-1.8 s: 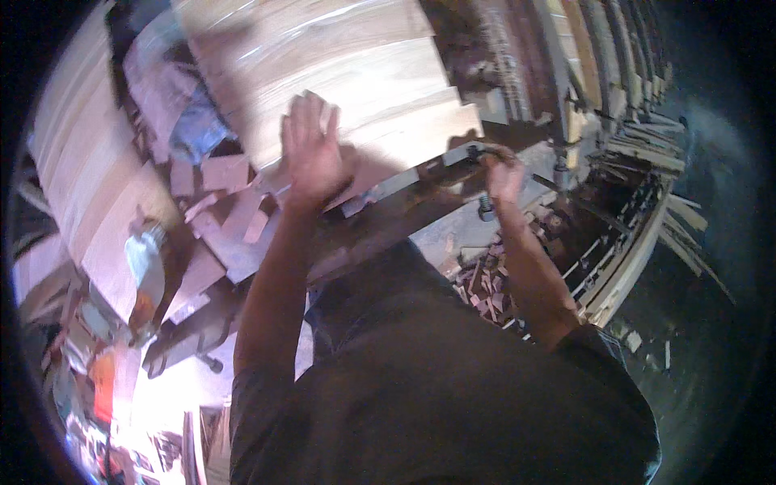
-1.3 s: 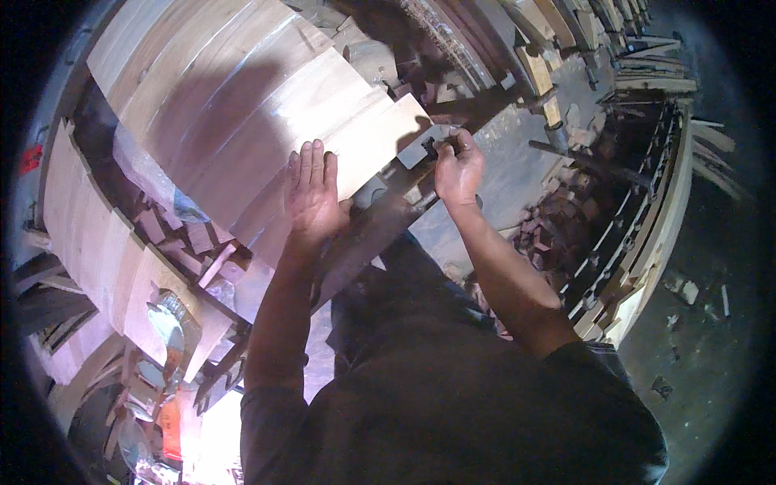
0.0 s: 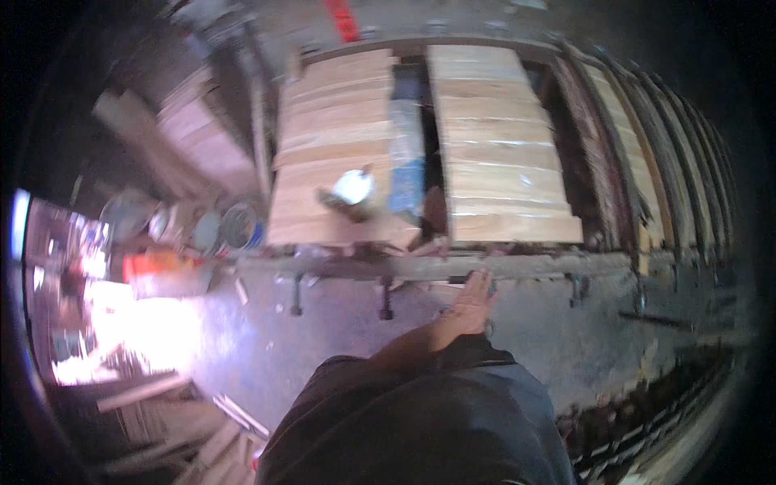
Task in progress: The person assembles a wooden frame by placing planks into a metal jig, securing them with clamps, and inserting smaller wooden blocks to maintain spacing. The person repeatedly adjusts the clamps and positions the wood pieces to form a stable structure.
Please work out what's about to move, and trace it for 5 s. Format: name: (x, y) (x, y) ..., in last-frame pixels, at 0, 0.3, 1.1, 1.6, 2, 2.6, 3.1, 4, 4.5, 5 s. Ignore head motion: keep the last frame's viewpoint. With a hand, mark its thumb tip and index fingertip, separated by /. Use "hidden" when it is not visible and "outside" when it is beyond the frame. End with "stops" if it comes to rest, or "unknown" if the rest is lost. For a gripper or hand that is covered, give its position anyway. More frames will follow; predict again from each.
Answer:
thick glue-stained wooden beam: (259, 139) (259, 139) (259, 139) (259, 139) (259, 139) (259, 139) (256, 134) (248, 134) (183, 160) (142, 165)
left hand: (483, 318)/(493, 291) (422, 335)/(423, 315) (319, 441)/(314, 437) (260, 389)/(254, 385) (237, 391)/(237, 393) (224, 254)/(228, 251) (252, 165)/(252, 162) (253, 150)/(246, 146) (199, 173)/(195, 164) (110, 171)/(119, 152)
right hand: (543, 409)/(539, 414) (552, 365)/(549, 368) (376, 356)/(375, 349) (280, 272)/(282, 264) (260, 258)/(264, 250) (269, 261)/(278, 261) (307, 175)/(318, 165) (292, 170)/(308, 160) (265, 177)/(274, 170) (193, 283)/(207, 270)

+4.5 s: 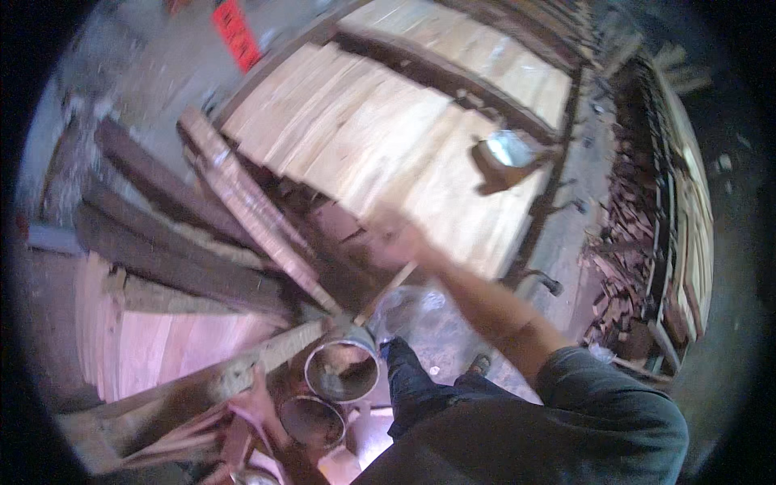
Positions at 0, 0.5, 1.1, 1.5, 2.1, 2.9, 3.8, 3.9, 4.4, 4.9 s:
thick glue-stained wooden beam: (206, 386) outside (610, 242) (613, 148) (491, 56) (466, 63) (460, 67) stops
right hand: (376, 244)/(372, 226) (501, 412)/(518, 367) (600, 366)/(607, 353) (650, 286)/(649, 271) (555, 115)/(551, 106) (536, 120)/(535, 114) (560, 124)/(557, 110) (565, 150)/(559, 137) (553, 274)/(544, 273) (508, 290)/(498, 280)

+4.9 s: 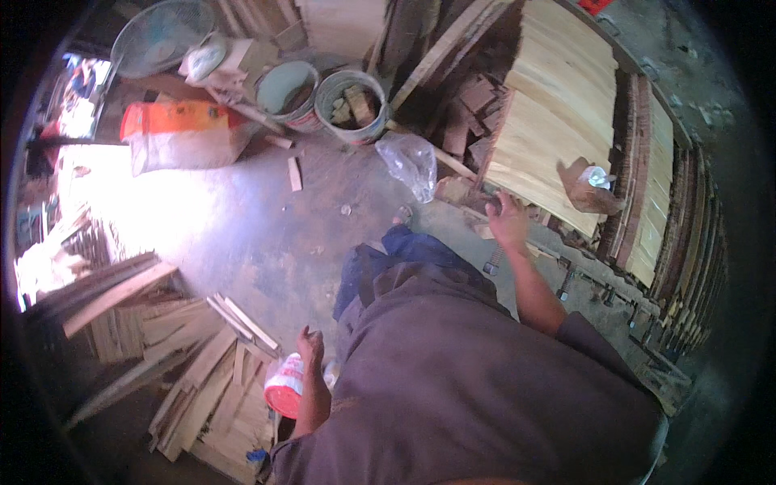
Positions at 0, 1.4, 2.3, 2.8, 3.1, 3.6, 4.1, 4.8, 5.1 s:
thick glue-stained wooden beam: (436, 51) (460, 24) outside outside (568, 44) (588, 289) (622, 321) (689, 247) (676, 216)
left hand: (320, 330)/(308, 324) (453, 39)/(451, 32) (435, 33)/(435, 25) outside unknown
right hand: (491, 207)/(499, 193) (542, 84)/(562, 89) (541, 85)/(563, 88) (447, 88)/(481, 75) (429, 284)/(489, 278) (415, 386)/(441, 390) (477, 416)/(487, 412) (653, 298)/(653, 293) (647, 272)/(649, 269)

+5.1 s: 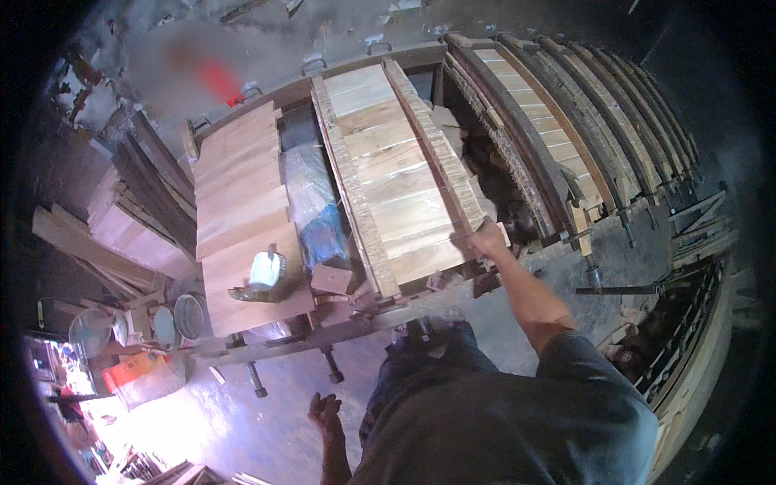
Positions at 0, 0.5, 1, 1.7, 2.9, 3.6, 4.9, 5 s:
left hand: (329, 398)/(316, 390) (401, 416)/(385, 411) (409, 433)/(394, 431) (378, 466)/(369, 465) outside (189, 429)/(191, 427) (194, 412)/(199, 413) (194, 404)/(200, 406)
right hand: (470, 240)/(480, 229) (467, 245)/(480, 229) (466, 241)/(473, 226) (400, 343)/(388, 329) (212, 389)/(207, 381) (236, 413)/(237, 402) (153, 241)/(155, 234) (150, 228)/(152, 223)

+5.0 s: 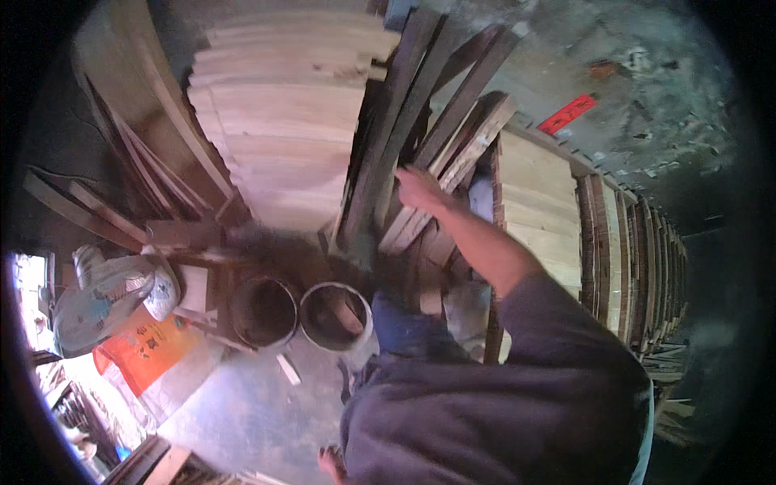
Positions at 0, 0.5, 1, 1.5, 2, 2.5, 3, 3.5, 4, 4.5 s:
thin pale wooden strip: hidden (348, 187) (365, 165) (358, 182) (369, 179) (416, 172) (583, 306) (539, 430) (606, 450) (610, 405)
left hand: (326, 441)/(321, 438) (335, 406)/(315, 404) (353, 415)/(337, 415) (338, 406)/(320, 406) (362, 389)/(347, 392) (336, 389)/(321, 387) (359, 349)/(349, 322) (448, 431)/(465, 414) (593, 465)/(594, 459) (600, 430)/(598, 430)
right hand: (405, 190)/(400, 178) (378, 158)/(376, 154) (360, 146)/(360, 136) (357, 154)/(358, 161) (367, 163)/(367, 169) (393, 195)/(392, 197) (555, 297)/(540, 289) (563, 442)/(553, 442) outside/(547, 478) (547, 480)/(556, 475)

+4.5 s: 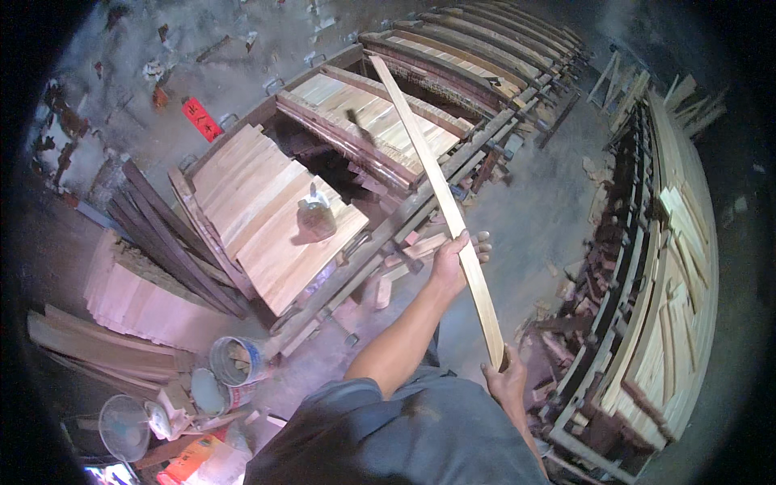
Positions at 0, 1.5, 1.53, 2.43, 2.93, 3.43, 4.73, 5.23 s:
thin pale wooden strip: (443, 194) (404, 80) (403, 81) (406, 84) (403, 86) (405, 85) (425, 92) (425, 92)
left hand: (465, 232)/(473, 234) (481, 211)/(469, 212) (482, 211)/(471, 212) (475, 216)/(460, 214) (470, 214)/(457, 212) (472, 215)/(462, 210) (475, 220)/(475, 215) (500, 217)/(494, 210)
right hand: (486, 363)/(501, 343) (449, 130)/(451, 120) (448, 131)/(451, 120) (454, 134)/(456, 129) (451, 138)/(455, 133) (451, 137)/(454, 134) (550, 246)/(546, 240) (573, 227)/(569, 222)

